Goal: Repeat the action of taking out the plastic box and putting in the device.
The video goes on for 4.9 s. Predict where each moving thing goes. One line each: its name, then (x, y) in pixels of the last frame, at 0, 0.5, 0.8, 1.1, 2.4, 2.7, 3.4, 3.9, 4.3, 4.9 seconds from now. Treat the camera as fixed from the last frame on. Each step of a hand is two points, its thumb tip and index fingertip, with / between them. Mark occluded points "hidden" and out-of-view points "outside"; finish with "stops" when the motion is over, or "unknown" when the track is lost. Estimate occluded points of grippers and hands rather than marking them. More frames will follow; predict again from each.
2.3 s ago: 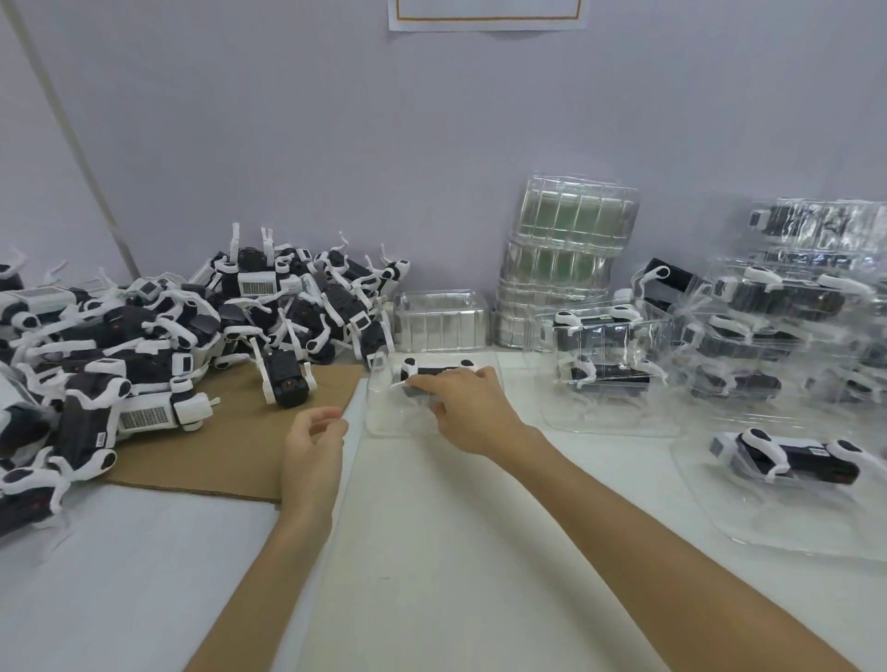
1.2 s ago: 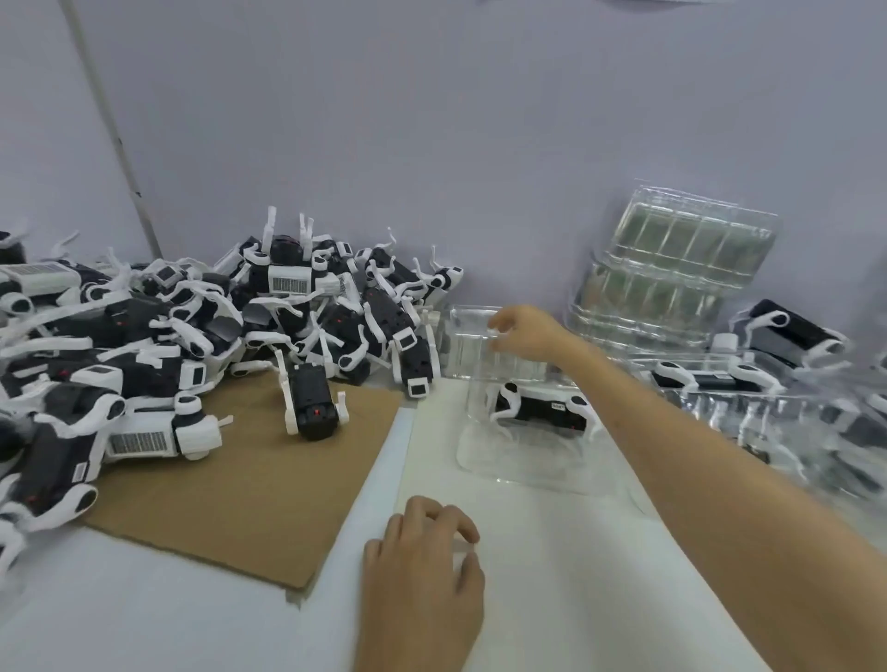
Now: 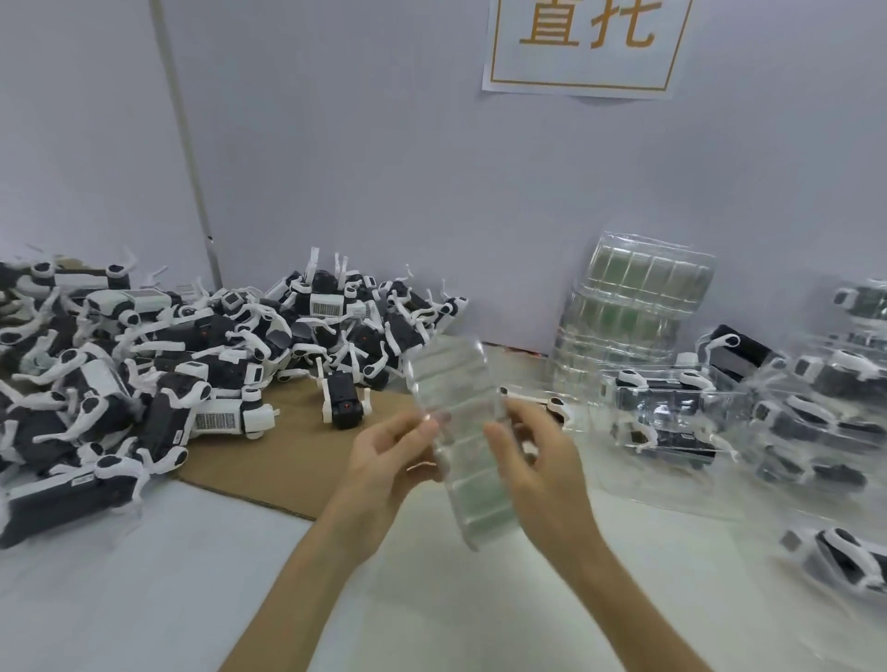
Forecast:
clear tray with robot dog toy: (541, 410) (541, 410) (541, 410) (541, 410) (508, 341) (506, 341) stops
stack of nested clear plastic trays: (464, 441) (489, 438) (489, 439) (492, 441) hidden hidden (443, 407) (512, 441) (519, 436) (521, 419)
left hand: (436, 422)/(453, 417) (485, 453)/(499, 438) (483, 455)/(498, 465) (486, 455)/(507, 458) unknown
right hand: (485, 422)/(477, 409) (470, 490)/(505, 413) (467, 495)/(517, 401) (466, 502)/(518, 398) (520, 344)/(520, 345) unknown

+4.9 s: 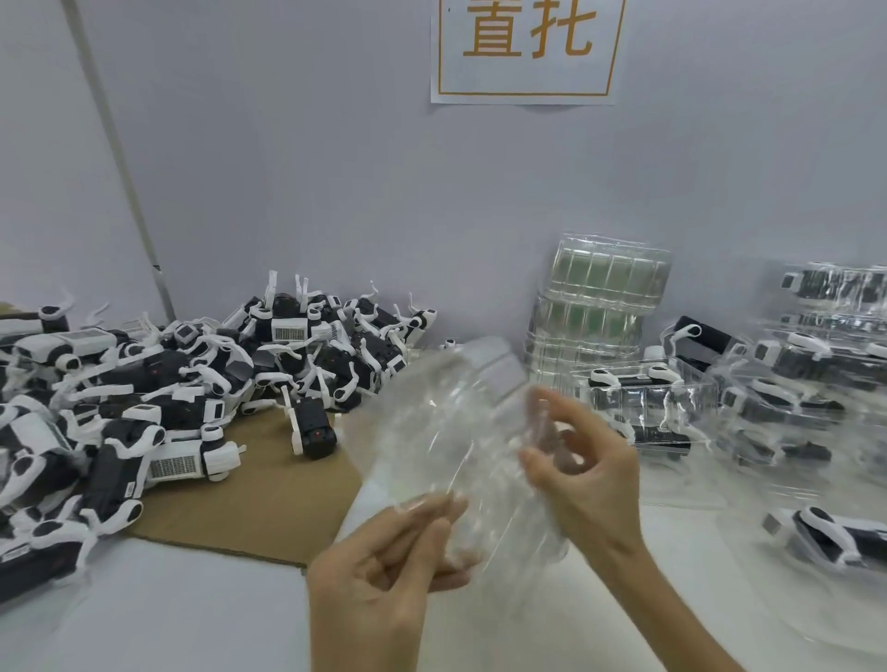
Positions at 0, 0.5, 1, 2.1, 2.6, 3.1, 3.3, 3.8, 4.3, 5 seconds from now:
stack of nested clear plastic trays: (496, 436) (465, 397) (496, 422) (512, 426) stops
clear plastic tray: (423, 464) (345, 523) (368, 514) (513, 538) (536, 547) (536, 547) (536, 547) (533, 545) (564, 584) (570, 583)
black and white robot dog toy: (313, 425) (313, 425) (313, 425) (316, 427) (313, 415) (535, 377) (633, 425) (619, 429) (559, 502) (554, 540)
left hand: (444, 534)/(460, 512) (292, 560)/(305, 538) (310, 558)/(329, 561) (347, 459)/(341, 414) (339, 417)/(341, 424) (547, 432)/(547, 431) (637, 526)/(648, 514) (506, 581)/(467, 459) (521, 616)/(486, 463) (529, 610)/(517, 496)
right hand: (508, 450)/(533, 388) (477, 438)/(460, 370) (524, 440)/(496, 392) (552, 541)/(552, 543) (559, 510)/(558, 518) (614, 452)/(597, 410) (621, 442)/(614, 413) (619, 452)/(633, 416) (569, 517)/(561, 476) (566, 509)/(562, 489)

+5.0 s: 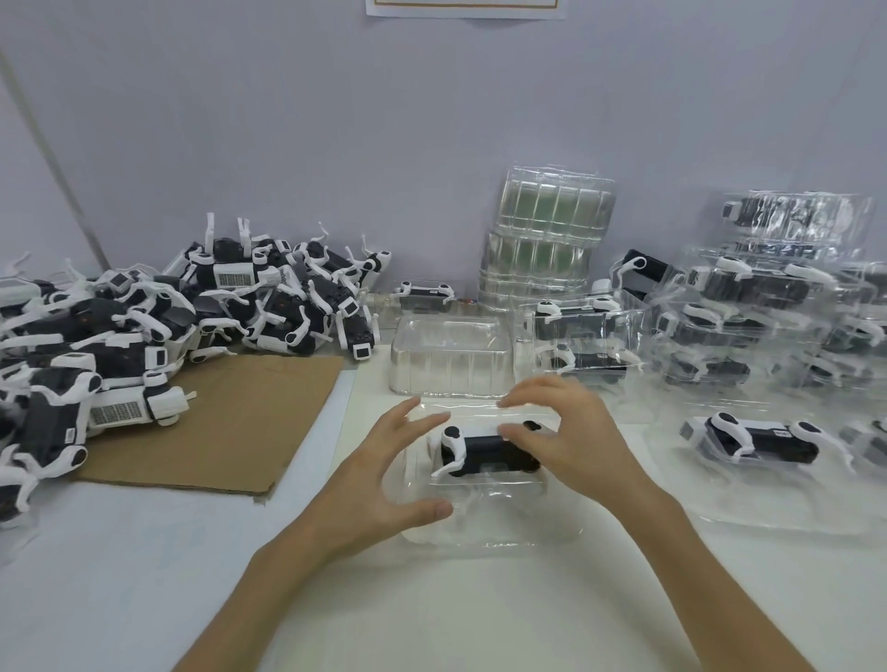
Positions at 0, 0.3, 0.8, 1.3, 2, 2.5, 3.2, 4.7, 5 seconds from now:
clear plastic tray: (492, 482) (491, 477) (487, 469) (488, 470) (492, 471) (493, 471) (491, 472) (512, 452) (512, 452)
clear tray with robot dog toy: (579, 320) (579, 320) (579, 320) (588, 320) (588, 321) (551, 309) (748, 442) (874, 438) outside
clear tray with robot dog toy: (758, 284) (758, 284) (758, 284) (758, 284) (758, 284) (758, 284) (758, 284) (818, 346) (823, 321)
left hand: (457, 509)/(451, 414) (455, 491)/(466, 437) (456, 483)/(469, 457) (455, 486)/(467, 454) (455, 487)/(470, 457) (457, 487)/(471, 457) (458, 487)/(471, 454) (822, 329)/(781, 272) (753, 282)/(748, 291)
right hand: (499, 425)/(496, 407) (533, 420)/(532, 396) (537, 368)/(537, 319) (541, 384)/(546, 319) (562, 328)/(561, 330) (565, 326)/(561, 312) (793, 478)/(797, 476) (854, 490)/(837, 487) outside

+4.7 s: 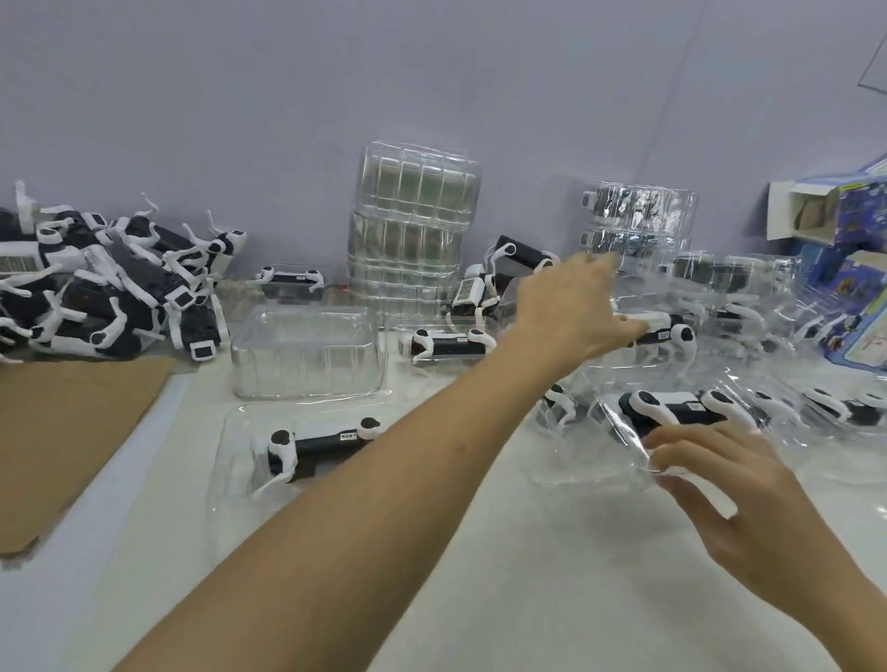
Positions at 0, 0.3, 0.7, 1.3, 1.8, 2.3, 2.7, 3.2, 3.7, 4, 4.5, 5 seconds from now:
clear tray with robot dog toy: (679, 418) (724, 427) (709, 286) (593, 273) (595, 269) (591, 265) (598, 274) stops
clear tray with robot dog toy: (640, 333) (647, 307) (486, 176) (423, 305) (451, 400) (464, 423) (460, 416) (638, 359) (628, 354) (633, 361) stops
left hand: (644, 316)/(615, 261) (593, 271)/(590, 279) (418, 166)/(408, 187) (363, 265)/(364, 284) (406, 344)/(400, 362) (412, 363)/(412, 376) (419, 353)/(415, 378) (509, 395)/(516, 399) (560, 471)/(577, 430) (579, 463)/(529, 381) (594, 475)/(537, 388) (571, 539)/(569, 459)
right hand: (660, 471)/(649, 468) (718, 451)/(702, 459) (759, 336)/(755, 328) (574, 308)/(574, 255) (604, 296)/(575, 268) (579, 285)/(573, 241) (467, 496)/(427, 397) (654, 379)/(630, 358) (642, 376)/(623, 350) (638, 390)/(619, 362) (636, 410)/(619, 358) (606, 375)/(595, 334)

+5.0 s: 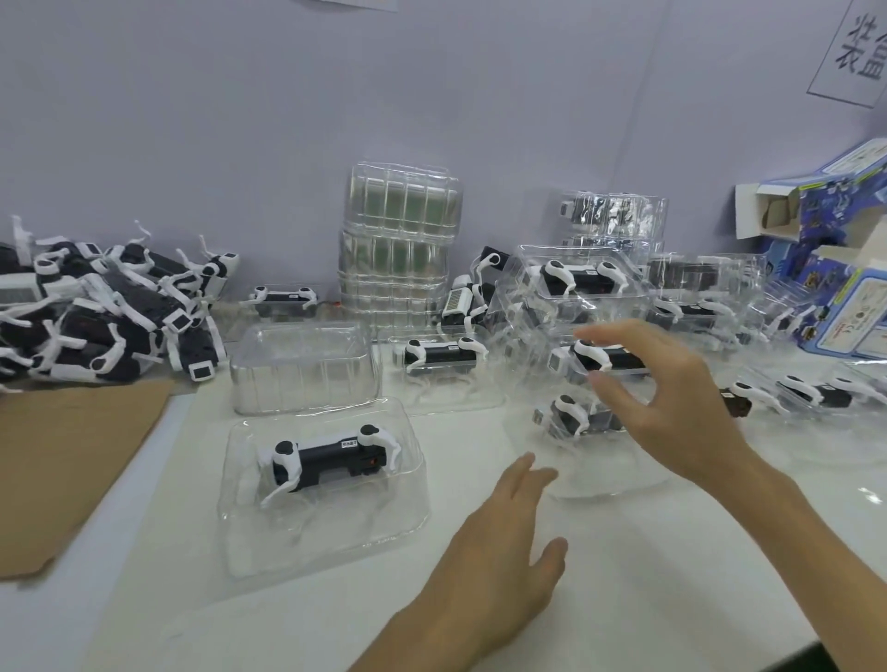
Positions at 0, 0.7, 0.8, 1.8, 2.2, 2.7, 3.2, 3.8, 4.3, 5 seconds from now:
stack of nested clear plastic trays: (305, 367) (305, 367) (305, 367) (305, 367) (305, 367) (290, 376) (265, 379) (268, 403) (277, 409) (275, 415)
clear plastic tray: (326, 489) (338, 484) (362, 437) (735, 376) (691, 376) stops
black and white robot dog toy: (330, 460) (350, 454) (406, 415) (740, 353) (689, 355) stops
left hand: (564, 527)/(558, 451) (107, 471)/(151, 466) (94, 477)/(121, 465) (118, 481)/(148, 465) (202, 503)/(215, 469) (205, 485)/(218, 445) (189, 411)/(221, 419) (255, 439)/(294, 415) (269, 441)/(311, 417) (268, 447)/(299, 424)
right hand: (586, 370)/(574, 333) (387, 464)/(366, 462) (446, 439)/(434, 433) (794, 387)/(759, 345) (440, 219)/(412, 177) (305, 379)/(292, 366) (298, 387)/(293, 365) (256, 456)/(299, 358) (248, 458)/(294, 375) (270, 449)/(293, 373)

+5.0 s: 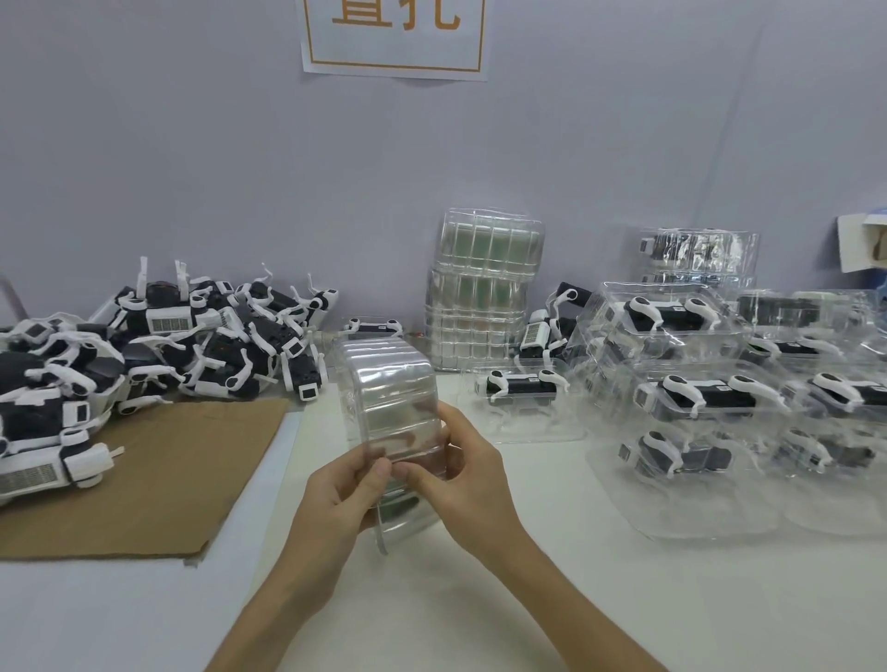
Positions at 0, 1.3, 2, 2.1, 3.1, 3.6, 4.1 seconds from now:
stack of nested clear plastic trays: (392, 432) (365, 437) (381, 430) (376, 430) (383, 423) (394, 417) (510, 345)
left hand: (389, 460)/(413, 441) (376, 467)/(377, 456) (362, 452)/(385, 436) (364, 454)/(382, 444) (378, 447)/(381, 436) (326, 415)/(367, 417) (139, 442)/(168, 448)
right hand: (389, 462)/(409, 396) (382, 478)/(393, 451) (385, 467)/(395, 440) (384, 470)/(393, 439) (394, 460)/(404, 428) (409, 436)/(416, 409) (515, 374)/(517, 357)

